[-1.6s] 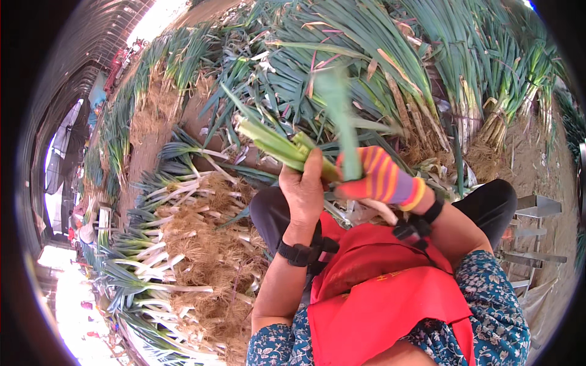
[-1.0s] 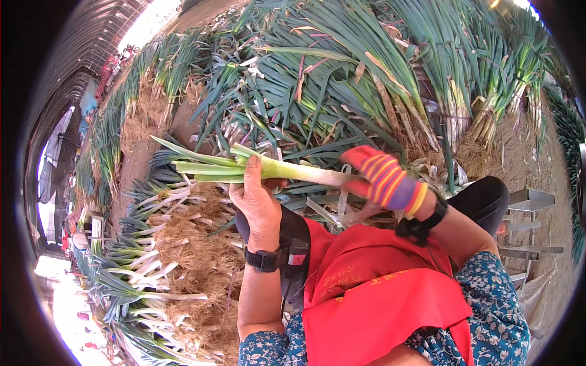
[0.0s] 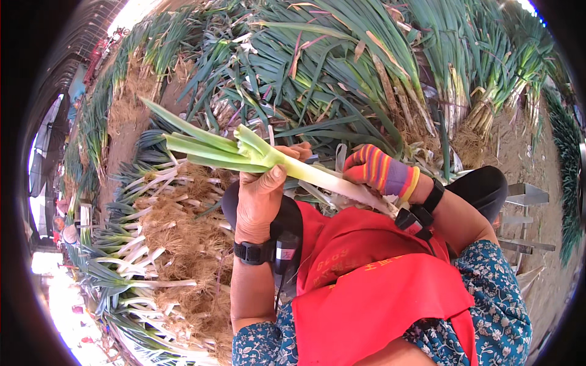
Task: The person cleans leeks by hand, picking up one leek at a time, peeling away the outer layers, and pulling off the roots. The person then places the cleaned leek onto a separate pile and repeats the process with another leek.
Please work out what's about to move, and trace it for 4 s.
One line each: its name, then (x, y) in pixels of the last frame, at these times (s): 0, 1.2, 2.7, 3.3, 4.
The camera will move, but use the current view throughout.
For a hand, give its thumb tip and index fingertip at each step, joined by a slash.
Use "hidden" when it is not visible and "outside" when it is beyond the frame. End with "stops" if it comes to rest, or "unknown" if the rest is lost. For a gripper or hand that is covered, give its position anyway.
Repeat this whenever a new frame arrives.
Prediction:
leek with short trimmed leaves: (291, 167) (221, 161) (245, 168) (191, 204) hidden
left hand: (282, 167)/(296, 153) (274, 157)/(279, 152) (247, 163)/(252, 154) (214, 187)/(210, 175) (154, 179)/(157, 176)
right hand: (352, 185)/(353, 184) (326, 182)/(319, 163) (331, 159)/(330, 154) (361, 160)/(368, 151) (381, 144)/(385, 137)

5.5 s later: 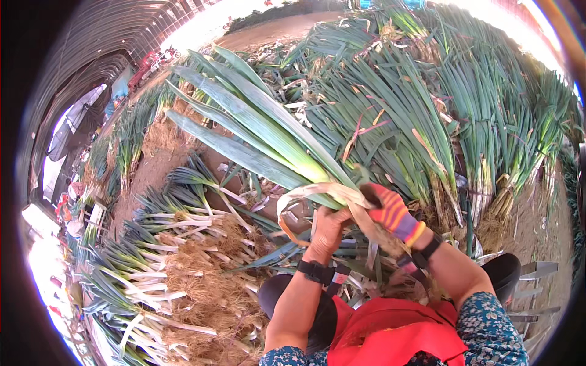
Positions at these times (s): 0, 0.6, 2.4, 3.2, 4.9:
thick leek with long green leaves: (325, 181) (316, 195) (328, 204) (328, 219) (326, 246)
left hand: (348, 205)/(350, 195) (311, 190)/(315, 189) (327, 223)/(326, 221) (340, 229)/(344, 222) (334, 249)/(341, 238)
right hand: (365, 218)/(368, 190) (391, 248)/(396, 226) (393, 250)/(401, 235) (396, 262)/(391, 253) (380, 243)/(384, 240)

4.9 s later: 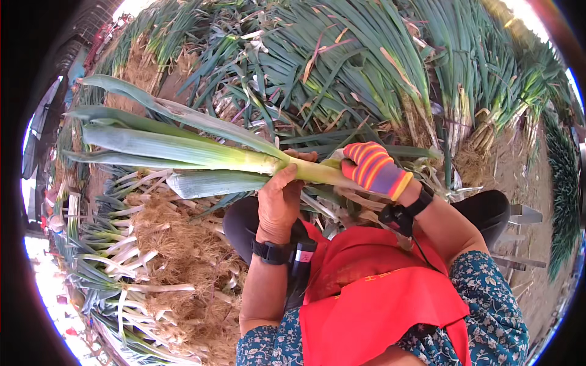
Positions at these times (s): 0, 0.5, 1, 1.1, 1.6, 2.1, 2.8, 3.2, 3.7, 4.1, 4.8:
thick leek with long green leaves: (284, 167) (271, 177) (270, 190) (271, 191) (249, 183) (243, 178) (222, 182) (221, 185) (218, 178) (219, 186) (213, 161)
left hand: (289, 167)/(299, 154) (265, 183)/(265, 159) (263, 199)/(276, 173) (262, 200)/(277, 173) (229, 175)/(232, 165) (222, 156)/(227, 164) (228, 164)/(224, 168) (210, 164)/(220, 170) (229, 160)/(237, 161) (205, 169)/(215, 172) (251, 159)/(245, 160)
right hand: (348, 161)/(353, 159) (384, 159)/(385, 146) (326, 199)/(324, 198) (338, 213)/(333, 211) (419, 198)/(420, 191) (374, 194)/(363, 194) (404, 189)/(401, 183) (377, 148)/(377, 125) (281, 185)/(282, 169) (344, 246)/(336, 232) (365, 209)/(368, 191)

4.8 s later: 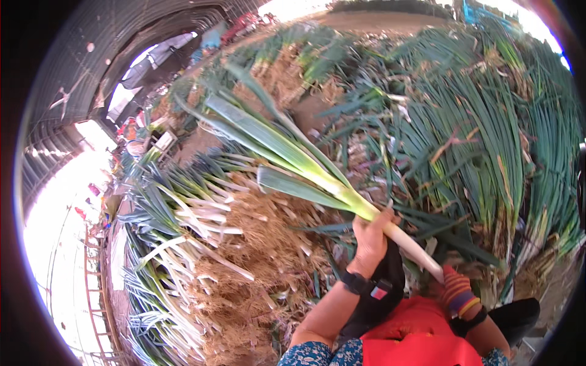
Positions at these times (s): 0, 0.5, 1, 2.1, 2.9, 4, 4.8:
thick leek with long green leaves: (348, 197) (337, 199) (348, 193) (404, 195) (425, 197) hidden hidden
left hand: (388, 210)/(382, 209) (384, 222)/(379, 217) (385, 220)/(382, 212) (425, 237)/(422, 233) (426, 236)/(414, 223) (438, 198)/(438, 197) (459, 210)/(458, 211)
right hand: (435, 286)/(444, 272) (422, 279)/(431, 268) (426, 283)/(430, 267) (426, 109)/(412, 123) (488, 142)/(495, 122) (468, 240)/(472, 236) (480, 229)/(483, 229)

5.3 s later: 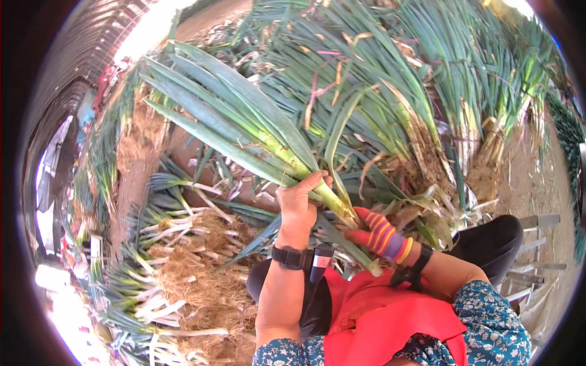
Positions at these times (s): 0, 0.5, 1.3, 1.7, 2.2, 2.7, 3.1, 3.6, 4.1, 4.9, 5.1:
leek with broad leaves and brown-stained stalk: (302, 171) (258, 197) (300, 221) (302, 210) (288, 167) (282, 232) (297, 247) (293, 263) (277, 279) (251, 266) (255, 262)
left hand: (321, 174)/(316, 165) (269, 198)/(256, 182) (156, 205)/(180, 179) (297, 225)/(292, 199) (369, 265)/(366, 252) (291, 238)/(286, 220) (314, 251)/(294, 225) (303, 272)/(296, 249) (246, 286)/(258, 255) (275, 262)/(271, 247) (266, 260)/(259, 247)
right hand: (348, 232)/(346, 212) (396, 223)/(398, 216) (378, 275)/(375, 254) (362, 268)/(359, 244) (367, 229)/(371, 203) (383, 231)/(378, 208) (329, 238)/(325, 222) (338, 263)/(332, 243) (391, 249)/(393, 241) (351, 257)/(341, 245) (354, 265)/(358, 264)

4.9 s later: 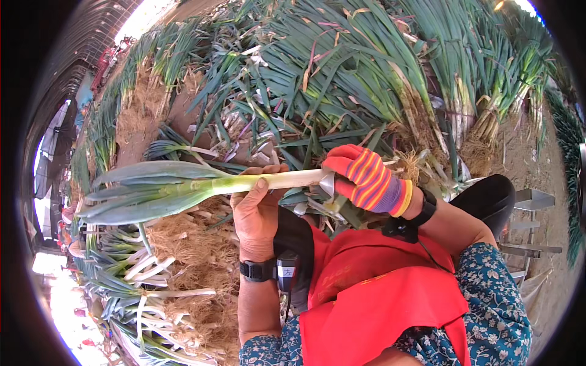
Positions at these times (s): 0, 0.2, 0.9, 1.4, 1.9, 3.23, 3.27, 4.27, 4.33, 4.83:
leek with broad leaves and brown-stained stalk: (238, 184) (243, 181) (233, 185) (220, 187) (243, 190) (242, 198) (244, 197) (250, 202) (245, 205) (214, 208)
left hand: (262, 180)/(260, 167) (254, 180)/(248, 167) (228, 180)/(234, 175) (220, 180)/(224, 177) (253, 179)/(260, 170) (245, 193)/(247, 187) (246, 192)/(248, 187) (274, 191)/(272, 183) (273, 191)/(272, 184) (281, 207)/(274, 200)
right hand: (338, 184)/(328, 166) (341, 194)/(345, 192) (362, 168)/(354, 150) (395, 185)/(390, 174) (290, 184)/(277, 164) (364, 161)/(368, 135) (363, 166)/(367, 139) (284, 170)/(284, 152) (295, 168)/(291, 146) (365, 191)/(361, 180)

